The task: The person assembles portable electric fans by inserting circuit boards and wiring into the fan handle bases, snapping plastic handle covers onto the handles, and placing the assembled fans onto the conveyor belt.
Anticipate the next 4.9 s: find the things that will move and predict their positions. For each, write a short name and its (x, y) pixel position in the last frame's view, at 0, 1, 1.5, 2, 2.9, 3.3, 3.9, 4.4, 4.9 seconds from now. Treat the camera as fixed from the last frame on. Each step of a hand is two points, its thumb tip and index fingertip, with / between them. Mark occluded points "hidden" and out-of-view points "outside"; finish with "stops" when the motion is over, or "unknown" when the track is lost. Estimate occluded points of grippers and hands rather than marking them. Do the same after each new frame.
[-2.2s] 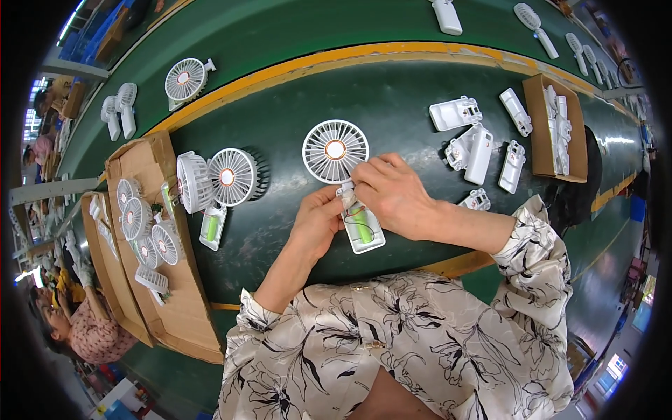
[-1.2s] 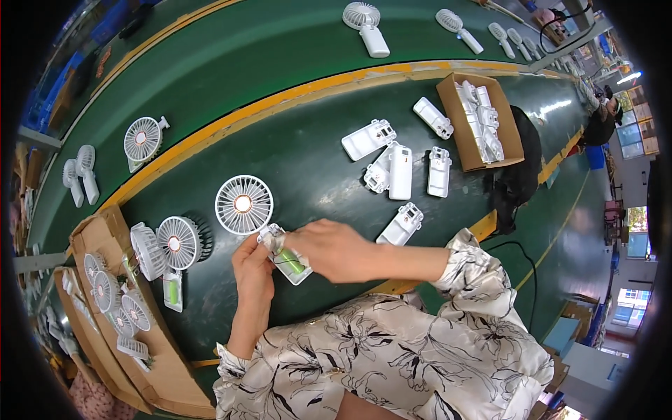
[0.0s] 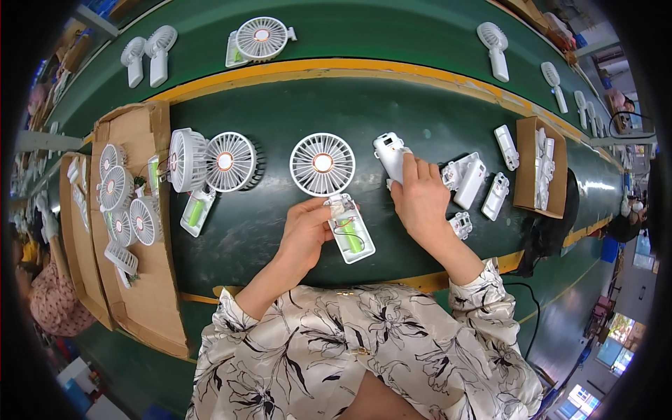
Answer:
white handheld fan: (333, 191) (328, 187) (330, 187) (335, 181) (469, 19) (522, 60) stops
white plastic handle cover: (394, 157) (346, 222) (348, 222) (359, 219) (475, 42) (527, 75) stops
round white fan head: (261, 38) (261, 38) (261, 38) (261, 38) (261, 38) (378, 21) (368, 134) (492, 166) (514, 159)
handle base with green battery: (235, 50) (235, 50) (235, 50) (235, 50) (235, 50) (336, 32) (383, 90) (432, 157) (417, 156)
left hand: (335, 206)/(347, 202) (323, 187)/(347, 193) (343, 198)/(351, 199) (340, 201)/(348, 186) (337, 207)/(348, 199) (334, 216)/(344, 204) (334, 223)/(343, 211) (360, 172)/(381, 138) (395, 165)/(395, 152)
right hand: (399, 187)/(409, 155) (360, 248)/(366, 211) (359, 245)/(367, 217) (343, 232)/(345, 217) (447, 61)/(461, 49) (357, 53)/(354, 10) (350, 146)/(357, 98) (475, 175)/(456, 157) (469, 166)/(471, 149)

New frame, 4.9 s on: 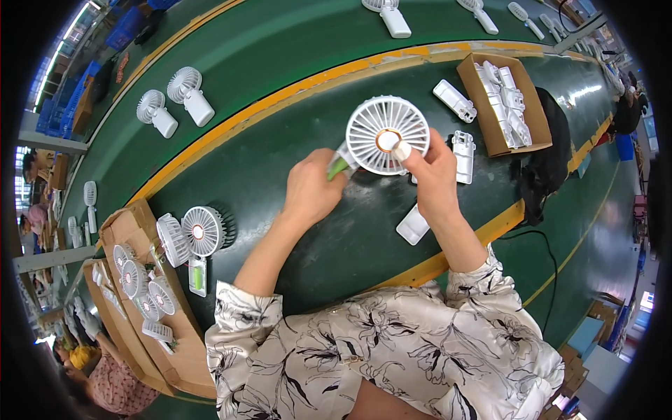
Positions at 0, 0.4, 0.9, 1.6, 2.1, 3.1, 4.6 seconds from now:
round white fan head: (387, 135) (306, 147) (261, 172) (276, 199) (279, 200) (276, 194) (262, 195)
handle base with green battery: (338, 165) (306, 209) (281, 232) (268, 241) (293, 254) (296, 259) (299, 251)
left hand: (338, 176)/(335, 163) (313, 224)/(314, 203) (293, 212)/(306, 203) (285, 231)/(280, 213) (304, 243)/(307, 222) (296, 227)/(302, 217) (285, 219)/(301, 214)
right hand: (395, 149)/(398, 129) (352, 138)/(332, 139) (332, 149)/(314, 158) (341, 171)/(327, 163) (312, 185)/(305, 174) (301, 241)/(292, 234) (319, 231)/(311, 225)

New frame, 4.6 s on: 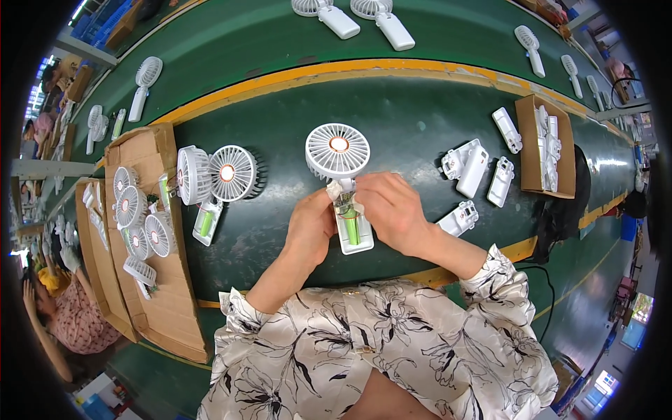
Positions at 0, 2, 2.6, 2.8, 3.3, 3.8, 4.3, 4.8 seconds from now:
round white fan head: (337, 150) (329, 164) (327, 162) (330, 166) (323, 148) (316, 147) (328, 153) (327, 158)
handle base with green battery: (352, 220) (350, 230) (346, 227) (349, 231) (346, 215) (346, 207) (354, 217) (351, 221)
left hand: (333, 185)/(349, 185) (362, 197)/(368, 189) (359, 193)/(364, 192) (360, 194)/(365, 194) (343, 191)/(346, 184) (332, 188)/(338, 176) (336, 198)/(344, 189) (335, 202)/(346, 193)
right hand: (366, 207)/(363, 199) (372, 199)/(361, 188) (374, 191)/(365, 191) (375, 195)/(369, 193) (362, 190)/(354, 184) (360, 245)/(347, 214) (385, 233)/(385, 198) (470, 178)/(482, 151)

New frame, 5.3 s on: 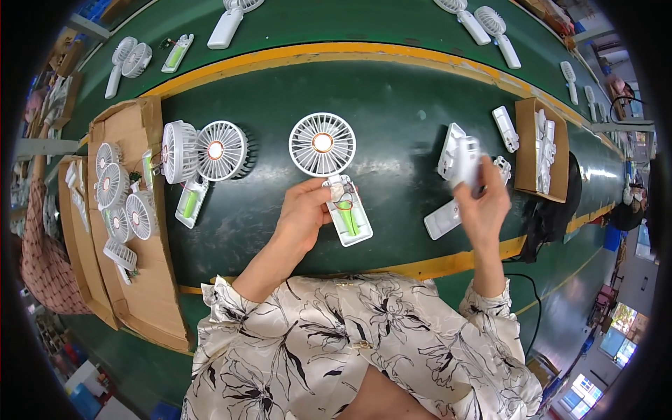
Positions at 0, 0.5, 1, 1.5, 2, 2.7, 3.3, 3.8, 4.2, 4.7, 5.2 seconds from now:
round white fan head: (322, 144) (323, 144) (323, 144) (313, 136) (315, 135) outside (465, 2) stops
handle base with green battery: (348, 211) (336, 210) (335, 209) (349, 203) (357, 206) (465, 10) (486, 21) stops
white plastic handle cover: (466, 165) (353, 207) (346, 205) (351, 201) (357, 204) (462, 13) (486, 21) stops
round white fan head: (136, 60) (136, 60) (136, 60) (136, 60) (136, 60) (136, 60) (136, 60) (136, 60) (306, 116) (342, 129) (340, 152)
handle base with green battery: (177, 52) (177, 52) (177, 52) (177, 52) (177, 52) (177, 52) outside (311, 141) (328, 203) (331, 207) (336, 216)
left hand: (335, 189)/(344, 183) (326, 169)/(347, 174) (326, 169)/(347, 173) (334, 173)/(344, 169) (338, 183)/(345, 167) (349, 194)/(353, 178) (338, 189)/(346, 177) (270, 150)/(311, 145) (325, 195)/(340, 181) (287, 169)/(341, 184) (339, 207)/(346, 191)
right hand: (461, 184)/(480, 161) (365, 227)/(374, 194) (353, 222)/(366, 196) (353, 217)/(368, 190) (339, 210)/(337, 201) (453, 38)/(461, 31) (261, 42)/(250, 34) (321, 199)/(290, 178) (321, 124)/(339, 75) (372, 119)/(371, 84) (357, 123)/(351, 116)

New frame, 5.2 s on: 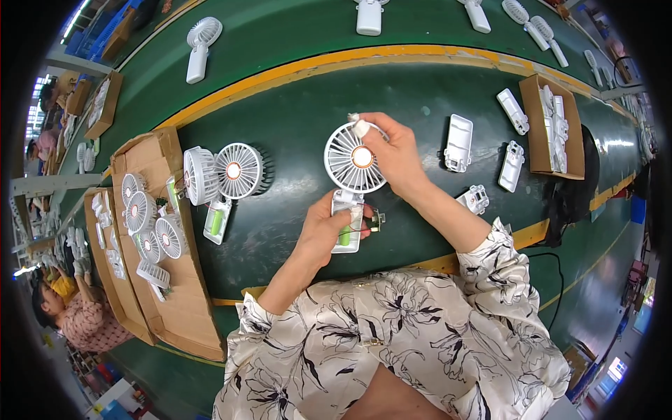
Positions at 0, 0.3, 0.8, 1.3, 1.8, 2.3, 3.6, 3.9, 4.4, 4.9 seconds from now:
round white fan head: (358, 156) (361, 157) (349, 151) (346, 148) (332, 143) (330, 143) (314, 151) (317, 150) (328, 149) (334, 148)
handle base with green battery: (346, 222) (346, 220) (343, 220) (343, 222) (339, 211) (347, 209) (337, 218) (337, 218) (353, 215) (359, 215)
left hand: (353, 212)/(359, 196) (355, 216)/(358, 196) (347, 196)/(355, 196) (338, 191)/(350, 185) (323, 180)/(340, 180) (326, 178)/(344, 177) (335, 178)/(356, 178) (327, 177)/(349, 181) (354, 197)/(361, 189) (351, 189)/(363, 188)
right hand: (358, 129)/(352, 123) (362, 127)/(352, 122) (367, 127)/(359, 111) (350, 204)/(348, 193) (360, 211)/(360, 206) (366, 202)/(362, 194) (376, 188)/(365, 180) (373, 199)/(368, 188) (374, 206)/(371, 197) (372, 201)/(371, 194)

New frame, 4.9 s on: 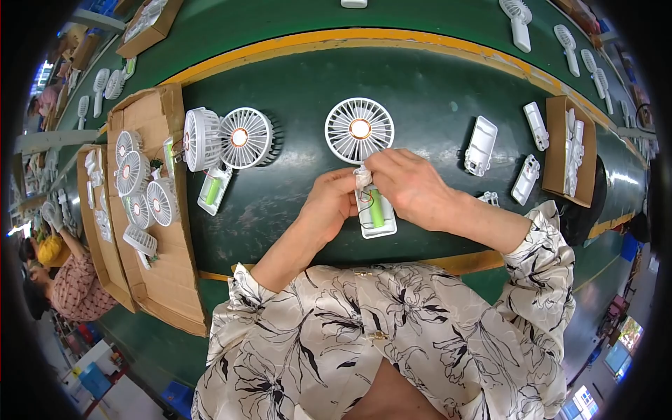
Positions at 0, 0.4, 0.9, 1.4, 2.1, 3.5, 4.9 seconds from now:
round white fan head: (359, 130) (317, 117) (311, 122) (338, 121) (355, 138) (343, 139) (338, 136)
handle base with green battery: (375, 206) (361, 177) (362, 177) (372, 188) (366, 210) (373, 205) (371, 204)
white plastic handle cover: (480, 146) (480, 146) (480, 146) (480, 146) (480, 146) (412, 165) (373, 201)
left hand: (364, 175)/(376, 175) (345, 159)/(352, 148) (346, 161)/(351, 144) (358, 170)/(366, 155) (359, 187)/(367, 179) (359, 182)/(372, 176) (358, 172)/(370, 170)
right hand: (385, 191)/(385, 184) (371, 213)/(382, 157) (377, 194)/(384, 156) (383, 203)/(405, 149) (392, 232)/(370, 212) (418, 187)/(428, 154) (380, 218)/(397, 187)

